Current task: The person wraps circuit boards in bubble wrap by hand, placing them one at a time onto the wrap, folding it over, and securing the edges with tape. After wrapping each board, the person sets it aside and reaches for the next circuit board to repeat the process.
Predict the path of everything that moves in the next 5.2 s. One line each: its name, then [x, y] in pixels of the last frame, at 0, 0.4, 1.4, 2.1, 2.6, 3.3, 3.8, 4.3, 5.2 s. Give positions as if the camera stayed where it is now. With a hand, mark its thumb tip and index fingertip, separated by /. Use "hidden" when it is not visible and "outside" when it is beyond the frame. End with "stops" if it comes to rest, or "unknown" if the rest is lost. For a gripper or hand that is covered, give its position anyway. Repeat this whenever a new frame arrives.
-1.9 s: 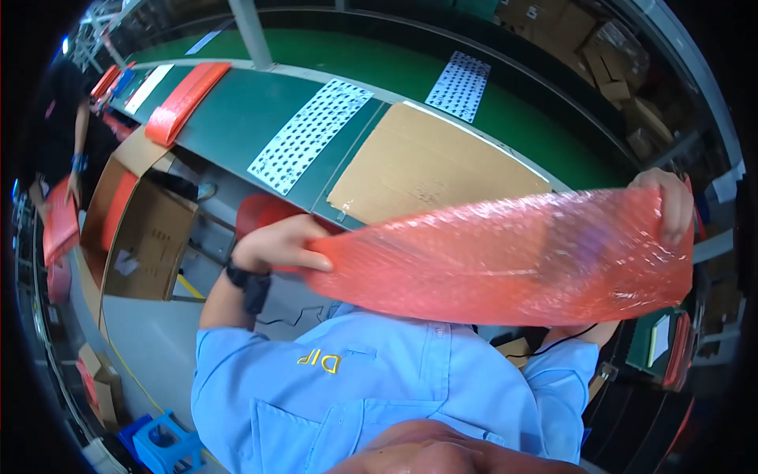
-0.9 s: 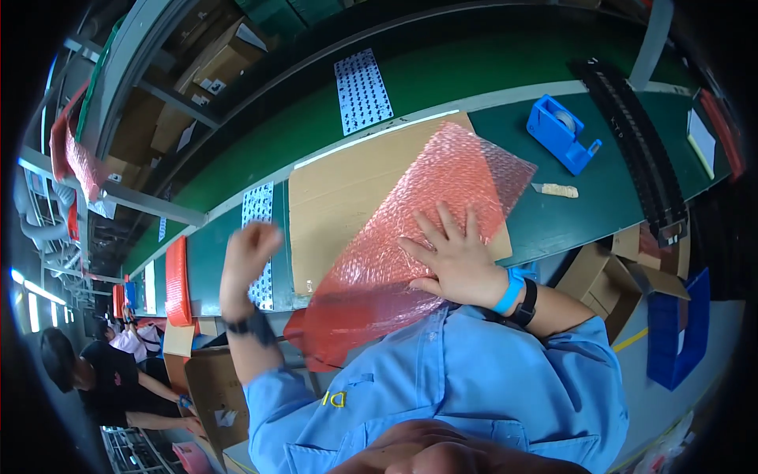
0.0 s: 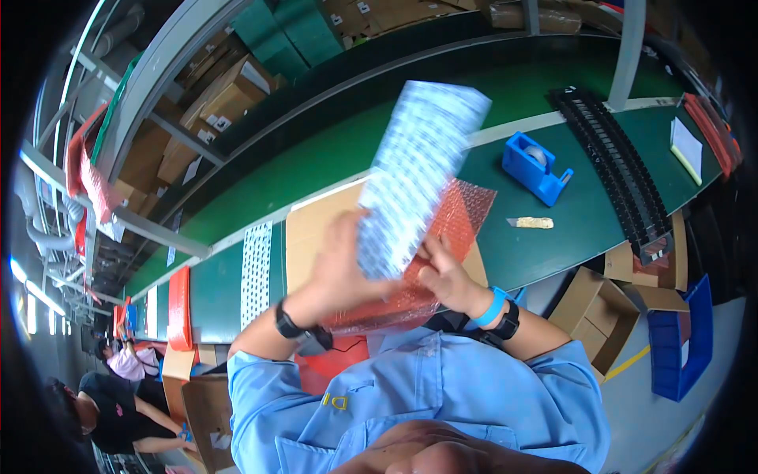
red bubble wrap strip: [432, 255] [357, 268] [398, 256] [341, 298] [350, 282] [378, 288] [376, 274] [384, 329] [406, 299]
white keyboard circuit board: [415, 172] [436, 219] [379, 217] [511, 110] [416, 101] [431, 208] [426, 211] hidden hidden
white keyboard circuit board: [256, 273] [256, 273] [256, 273] [256, 273] [256, 273] [256, 273] [260, 275] [398, 226] [396, 223]
left hand: [385, 262]/[354, 200] [389, 199]/[398, 199] [310, 243]/[323, 203] [323, 341]/[321, 332] [329, 371]/[337, 359] [336, 377]/[343, 366] [272, 314]/[241, 301] [358, 300]/[323, 263] [357, 293]/[341, 268]
right hand: [406, 278]/[402, 246] [413, 279]/[407, 246] [417, 313]/[421, 291] outside [381, 131]/[379, 108] [379, 301]/[371, 269] [376, 323]/[367, 273] [374, 291]/[363, 270] [427, 180]/[403, 163]

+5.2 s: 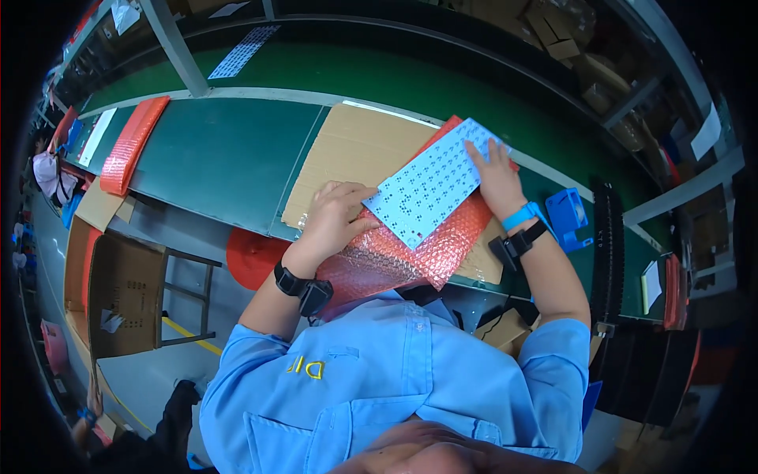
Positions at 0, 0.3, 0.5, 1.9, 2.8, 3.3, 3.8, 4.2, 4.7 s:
red bubble wrap strip: [420, 255] [428, 251] [434, 252] [412, 206] [390, 244] [404, 223] [429, 187] [440, 194] [410, 256]
white keyboard circuit board: [434, 181] [432, 185] [429, 187] [596, 144] [432, 178] [439, 168] [442, 163] [450, 171] hidden
white keyboard circuit board: [243, 51] [243, 51] [243, 51] [243, 51] [243, 51] [243, 51] [350, 47] [432, 41] [456, 169]
left hand: [372, 223]/[373, 190] [373, 227]/[373, 195] [374, 229]/[372, 196] [236, 267]/[238, 263] [277, 332]/[288, 327] [252, 308]/[258, 303] [347, 79]/[313, 51] [351, 91]/[338, 78] [372, 236]/[357, 179]
right hand: [483, 166]/[473, 139] [478, 155]/[481, 129] [465, 144]/[483, 130] [688, 136]/[678, 106] [380, 219]/[396, 197] [372, 227]/[383, 188] [365, 223]/[377, 186] [360, 220]/[377, 180] [496, 142]/[491, 131]

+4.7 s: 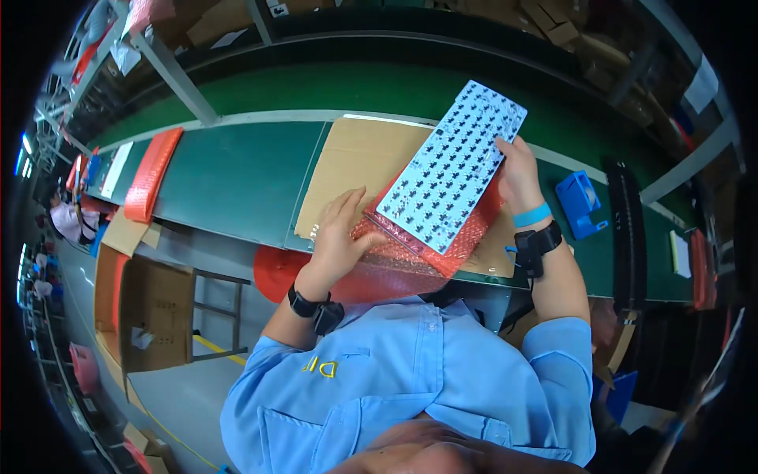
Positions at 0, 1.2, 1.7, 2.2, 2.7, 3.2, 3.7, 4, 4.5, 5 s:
red bubble wrap strip: [420, 258] [449, 239] [460, 230] [407, 248] [412, 249] [410, 252] [405, 254] [405, 254] [420, 254] [412, 214]
white keyboard circuit board: [452, 167] [439, 187] [447, 173] [416, 230] [406, 234] [403, 222] [403, 224] [404, 225] [454, 228] [575, 164]
left hand: [383, 242]/[362, 189] [381, 231]/[370, 203] [373, 224]/[369, 199] [310, 245]/[306, 235] [309, 250]/[300, 243] [305, 241]/[297, 232] [306, 241]/[296, 233] [305, 241]/[296, 232] [327, 235]/[320, 222] [312, 286]/[311, 280]
right hand: [495, 135]/[489, 126] [476, 152]/[493, 133] [477, 110]/[475, 109] [493, 218]/[501, 190] [491, 204]/[499, 180] [477, 220]/[490, 193] [480, 223]/[488, 198] [480, 225]/[485, 204] [540, 237]/[543, 209] [688, 183]/[689, 138]

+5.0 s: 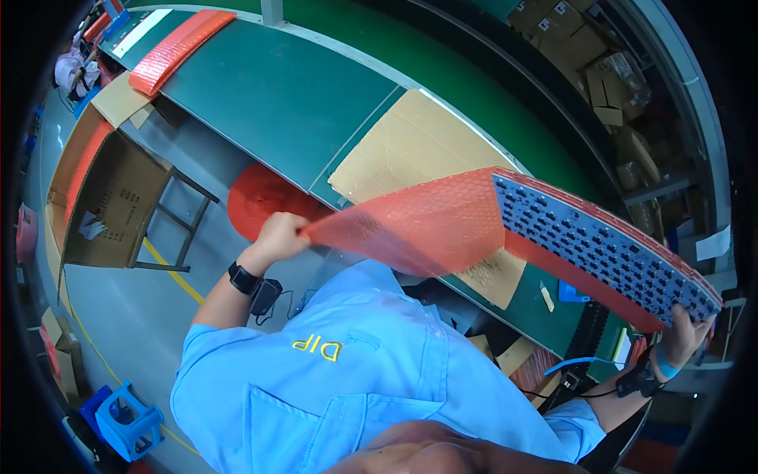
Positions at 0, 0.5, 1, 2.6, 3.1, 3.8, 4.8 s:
red bubble wrap strip: [474, 225] [490, 208] [425, 243] [437, 225] [492, 170] [483, 157] [524, 4]
white keyboard circuit board: [604, 251] [619, 186] [485, 192] hidden [592, 146] [541, 152] outside
left hand: [305, 237]/[305, 230] [277, 238]/[285, 236] [296, 304]/[306, 301] [262, 292]/[309, 283] [334, 53]/[382, 69] [453, 107]/[484, 124] outside
right hand: [673, 310]/[688, 282] [650, 209]/[658, 186] [425, 216]/[446, 203] [450, 198]/[436, 173] [585, 213]/[603, 216] [508, 292]/[528, 293] [699, 216]/[715, 201]

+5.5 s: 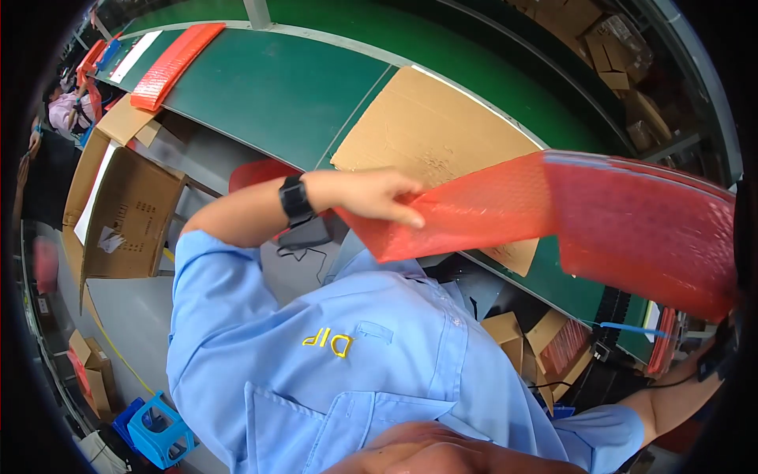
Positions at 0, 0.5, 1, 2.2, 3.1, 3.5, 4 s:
red bubble wrap strip: [580, 219] [551, 189] [545, 212] [466, 225] [445, 218] [445, 220] [492, 221]
white keyboard circuit board: hidden hidden hidden [481, 206] [490, 217] stops
left hand: [421, 229]/[431, 216] [238, 187]/[234, 196] [309, 234]/[302, 200] [396, 200]/[396, 179] [390, 221]/[394, 189] [396, 214]/[387, 195] [380, 216]/[366, 200]

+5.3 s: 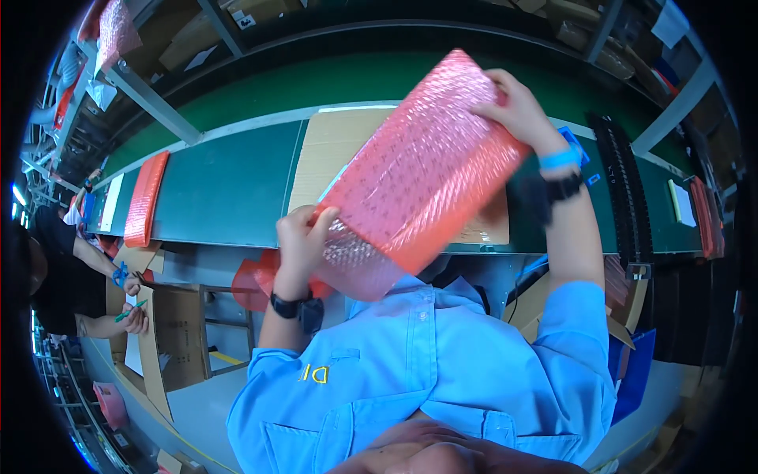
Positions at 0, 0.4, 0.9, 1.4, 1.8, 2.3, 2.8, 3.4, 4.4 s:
red bubble wrap strip: [415, 172] [416, 173] [408, 186] [416, 161] [420, 153] [428, 151] [424, 153] [418, 155] [416, 163]
left hand: [336, 212]/[324, 220] [359, 202]/[337, 211] [331, 250]/[311, 257] [393, 229]/[380, 193] [471, 257]/[497, 215] [476, 254]/[503, 216] [474, 252]/[499, 215] [473, 253]/[500, 218] [493, 259]/[511, 219]
right hand: [472, 113]/[478, 85] [381, 207]/[370, 173] [376, 218]/[357, 173] [364, 215]/[348, 173] [366, 209]/[345, 190] [375, 211]/[351, 189] [369, 211]/[347, 188] [360, 212]/[341, 193] [389, 215]/[368, 185]

